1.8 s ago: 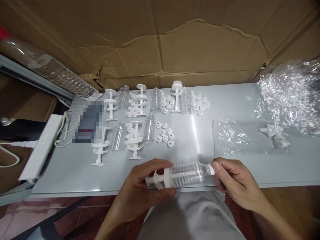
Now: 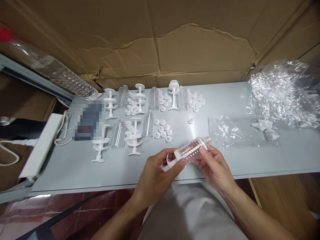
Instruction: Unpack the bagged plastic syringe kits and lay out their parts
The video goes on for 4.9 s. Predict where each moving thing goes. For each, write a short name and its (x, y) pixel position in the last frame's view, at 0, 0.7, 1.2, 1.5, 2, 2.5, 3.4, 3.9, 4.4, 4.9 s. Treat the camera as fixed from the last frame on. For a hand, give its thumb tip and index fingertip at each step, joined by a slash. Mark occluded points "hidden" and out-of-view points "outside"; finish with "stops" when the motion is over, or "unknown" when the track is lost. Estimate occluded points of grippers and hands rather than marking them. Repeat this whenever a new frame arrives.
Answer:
clear ribbed syringe barrel: (193, 149) (206, 152) (216, 142) (215, 132) (187, 130) (189, 126) (185, 130) stops
white plunger with cap: (173, 159) (193, 166) (191, 167) (163, 148) (179, 138) (175, 131) stops
left hand: (185, 159)/(182, 155) (203, 167)/(197, 162) (199, 175)/(191, 174) (169, 149)/(169, 142) (179, 122)/(169, 113) (178, 117)/(176, 112) (175, 118)/(173, 111) (172, 114)/(172, 110) (148, 94)/(151, 97) (219, 173)/(213, 153)
right hand: (200, 148)/(191, 148) (201, 138)/(204, 143) (220, 123)/(220, 129) (215, 131)/(217, 122) (181, 130)/(190, 124) (185, 126)/(194, 115) (185, 123)/(190, 121) (182, 123)/(186, 123) (186, 117)/(187, 120) (235, 150)/(235, 140)

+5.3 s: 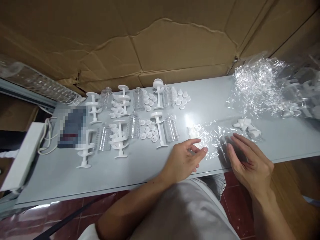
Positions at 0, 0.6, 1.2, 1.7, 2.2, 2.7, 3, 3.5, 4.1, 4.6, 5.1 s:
clear plastic bag: (222, 137) (217, 138) (218, 138) (220, 140) (222, 141) (222, 147) (213, 150) (213, 147) (211, 145) (215, 139) (217, 140)
bunch of white nozzle tips: (247, 127) (239, 129) (239, 127) (239, 129) (241, 129) (235, 131) (234, 132) (230, 137) (222, 140) (227, 136) (229, 136)
left hand: (207, 148)/(201, 141) (196, 155)/(198, 146) (194, 160)/(199, 154) (208, 158)/(200, 141) (201, 160)/(211, 154) (212, 169)/(218, 162) (214, 164)/(224, 146) (213, 154)/(222, 140) (210, 150)/(217, 146) (182, 121)/(188, 118) (183, 124)/(185, 122)
right hand: (230, 148)/(232, 136) (198, 162)/(205, 142) (211, 160)/(206, 152) (208, 168)/(203, 163) (212, 164)/(209, 160) (199, 173)/(193, 169) (232, 169)/(242, 149) (245, 122)/(244, 118) (240, 120)/(242, 117) (250, 124)/(253, 120) (252, 124)/(255, 120)

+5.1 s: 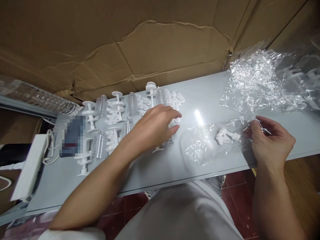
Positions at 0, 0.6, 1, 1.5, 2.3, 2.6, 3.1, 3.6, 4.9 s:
clear plastic bag: (216, 140) (231, 137) (235, 131) (230, 128) (229, 131) (234, 131) (234, 133) (233, 133) (251, 104)
bunch of white nozzle tips: (227, 136) (228, 136) (204, 137) (198, 131) (198, 131) (206, 133) (204, 133) (196, 134) (182, 138)
left hand: (176, 127)/(179, 125) (201, 153)/(205, 144) (201, 147)/(200, 138) (175, 135)/(178, 135) (198, 138)/(192, 138) (208, 141)/(201, 137) (196, 138)/(196, 139) (185, 154)/(187, 149) (182, 151)/(181, 143)
right hand: (251, 121)/(255, 117) (269, 119)/(282, 107) (272, 109)/(289, 93) (268, 112)/(278, 102) (234, 129)/(240, 119) (218, 137)/(218, 133) (217, 138)/(218, 134) (225, 138)/(229, 129) (282, 86)/(298, 80)

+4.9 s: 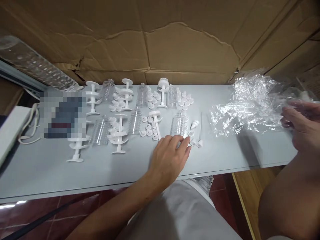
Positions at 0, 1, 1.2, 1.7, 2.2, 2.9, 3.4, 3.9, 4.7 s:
clear plastic bag: (247, 117) (243, 114) (243, 114) (243, 114) (243, 114) (243, 114) (243, 114) (243, 114) (253, 101)
bunch of white nozzle tips: (194, 134) (195, 129) (197, 128) (188, 125) (188, 126) (195, 134) (196, 130) (198, 124) (187, 126)
left hand: (189, 148)/(189, 139) (189, 146)/(197, 141) (191, 137)/(195, 139) (183, 133)/(186, 129) (176, 132)/(176, 127) (193, 135)/(192, 134) (193, 131)/(193, 129) (191, 129)/(192, 129) (197, 149)/(198, 149)
right hand: (274, 106)/(285, 103) (210, 137)/(206, 135) (199, 126)/(196, 125) (191, 128)/(188, 118) (182, 129)/(178, 114) (196, 137)/(194, 135) (203, 133)/(200, 133) (200, 127)/(197, 125) (241, 102)/(239, 105)

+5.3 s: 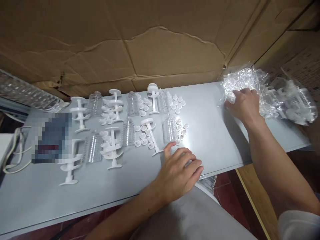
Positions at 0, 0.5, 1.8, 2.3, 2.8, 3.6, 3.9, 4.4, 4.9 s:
clear plastic bag: (298, 101) (296, 98) (295, 96) (303, 89) (221, 167) (212, 162) (210, 168) (204, 169) (199, 167)
assembled clear and white syringe: (298, 99) (296, 98) (296, 98) (303, 93) (227, 167) (218, 156) (214, 163) (210, 165) (198, 167)
left hand: (200, 165)/(201, 166) (204, 174)/(206, 174) (246, 126)/(235, 115) (252, 115)/(248, 107) (200, 163)/(192, 147) (183, 174)/(178, 183) (182, 178)/(177, 194) (185, 188)/(187, 190) (185, 178)/(183, 166)
right hand: (224, 101)/(232, 96) (264, 114)/(275, 110) (285, 106)/(305, 99) (282, 109)/(317, 93) (230, 168)/(239, 171) (220, 161)/(224, 159) (214, 164)/(217, 149) (210, 166)/(210, 143) (199, 175)/(198, 151)

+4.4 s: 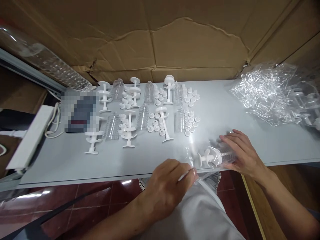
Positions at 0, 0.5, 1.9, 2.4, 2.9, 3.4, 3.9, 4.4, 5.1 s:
clear plastic bag: (213, 159) (208, 158) (253, 117) (255, 105) (243, 107) stops
assembled clear and white syringe: (219, 157) (206, 158) hidden hidden (195, 146) (175, 160) (172, 159) (175, 156) (173, 119)
left hand: (192, 174)/(194, 175) (191, 166)/(191, 155) unknown
right hand: (217, 161)/(221, 137) (205, 167)/(208, 144) (257, 127)/(262, 127) (238, 117)/(279, 102) (255, 129)/(233, 123) (196, 140)/(209, 159) (196, 146)/(209, 161) (206, 146)/(210, 161) (209, 107)/(216, 129)

